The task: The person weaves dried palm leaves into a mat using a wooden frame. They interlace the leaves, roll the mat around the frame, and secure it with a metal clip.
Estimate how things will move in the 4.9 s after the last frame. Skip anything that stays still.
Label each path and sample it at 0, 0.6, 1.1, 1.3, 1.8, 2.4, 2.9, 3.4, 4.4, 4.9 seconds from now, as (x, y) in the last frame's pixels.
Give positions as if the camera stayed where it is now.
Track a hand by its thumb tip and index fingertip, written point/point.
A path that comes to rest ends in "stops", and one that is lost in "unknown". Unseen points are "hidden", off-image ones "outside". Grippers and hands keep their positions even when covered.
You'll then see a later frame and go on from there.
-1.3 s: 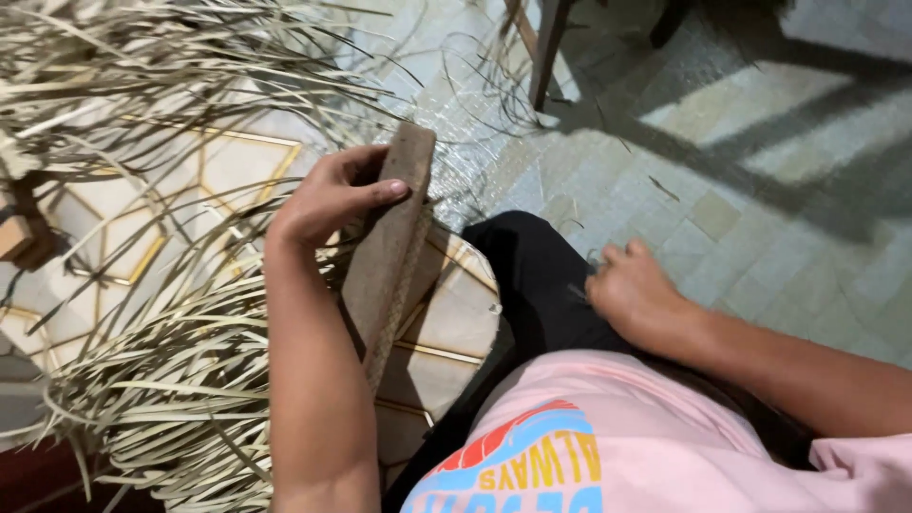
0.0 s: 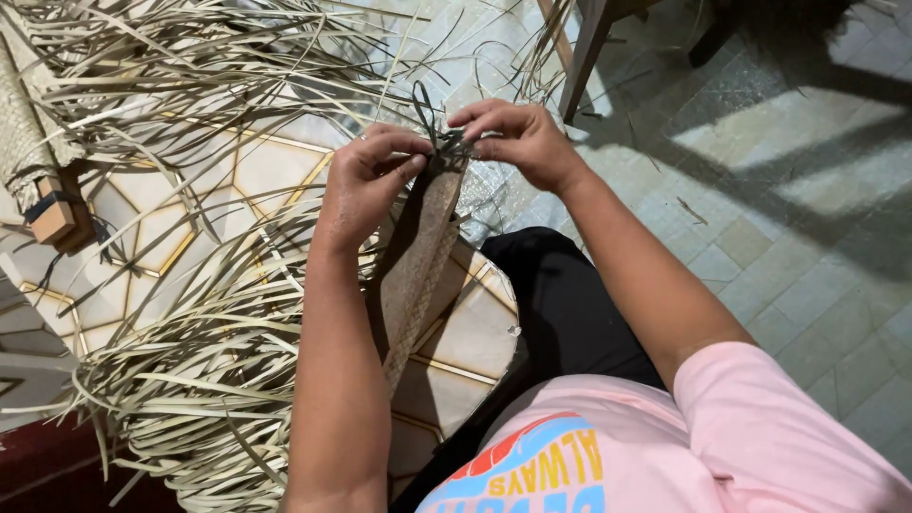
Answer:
dark knotted cord: (442, 143) (463, 152) (452, 153) (451, 160) (453, 170) (450, 170) (448, 170) (447, 169) (453, 172) (461, 178)
left hand: (426, 163)/(432, 148) (403, 173)/(423, 91) (429, 166)/(443, 145) (419, 171)/(438, 153) (430, 171)/(441, 145) (434, 167)/(435, 155) (413, 166)/(417, 154) (424, 179)/(431, 139) (436, 173)/(445, 147) (435, 182)/(442, 165)
right hand: (469, 151)/(463, 138) (475, 155)/(468, 146) (471, 145)/(464, 162) (455, 147)/(454, 151) (466, 142)/(441, 139) (458, 193)/(465, 139) (459, 193)/(469, 178) (464, 191)/(464, 182) (436, 181)/(434, 173) (445, 182)/(447, 182)

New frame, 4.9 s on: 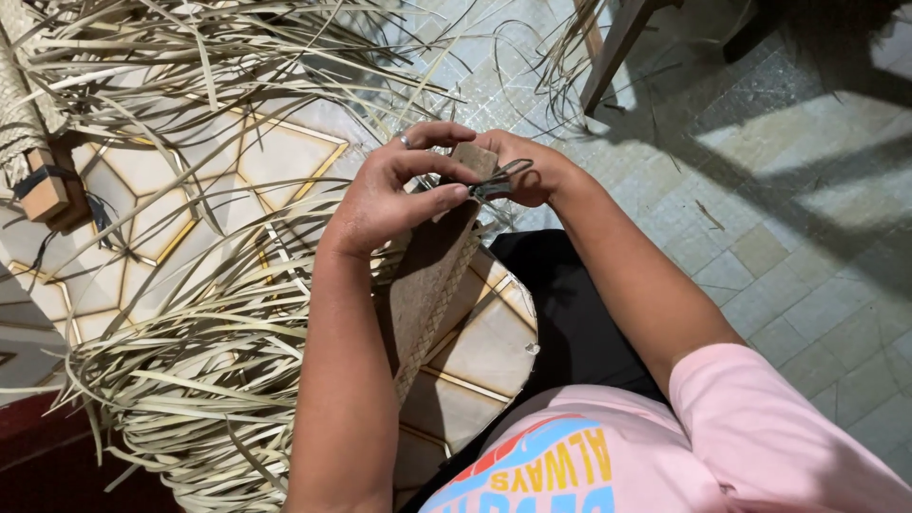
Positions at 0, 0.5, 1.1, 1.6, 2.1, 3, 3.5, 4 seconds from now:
long wooden frame clamping a woven mat: (423, 296) (422, 296) (425, 297) (418, 299) (419, 300) (416, 310) (388, 335) (368, 444)
dark knotted cord: (486, 185) (474, 186) (477, 187) (469, 191) (473, 194) (459, 216) (433, 234) (410, 300)
left hand: (464, 197)/(472, 178) (460, 188)/(455, 176) (463, 186)/(469, 149) (445, 199)/(456, 167) (445, 175)/(448, 155) (432, 177)/(432, 175) (369, 123)/(380, 121) (107, 388)/(120, 364)
right hand: (465, 183)/(467, 183) (477, 214)/(488, 192) (489, 193)/(495, 199) (478, 218)/(490, 206) (494, 215)/(494, 202) (478, 226)/(461, 193) (495, 214)/(455, 217) (363, 350)/(364, 352)

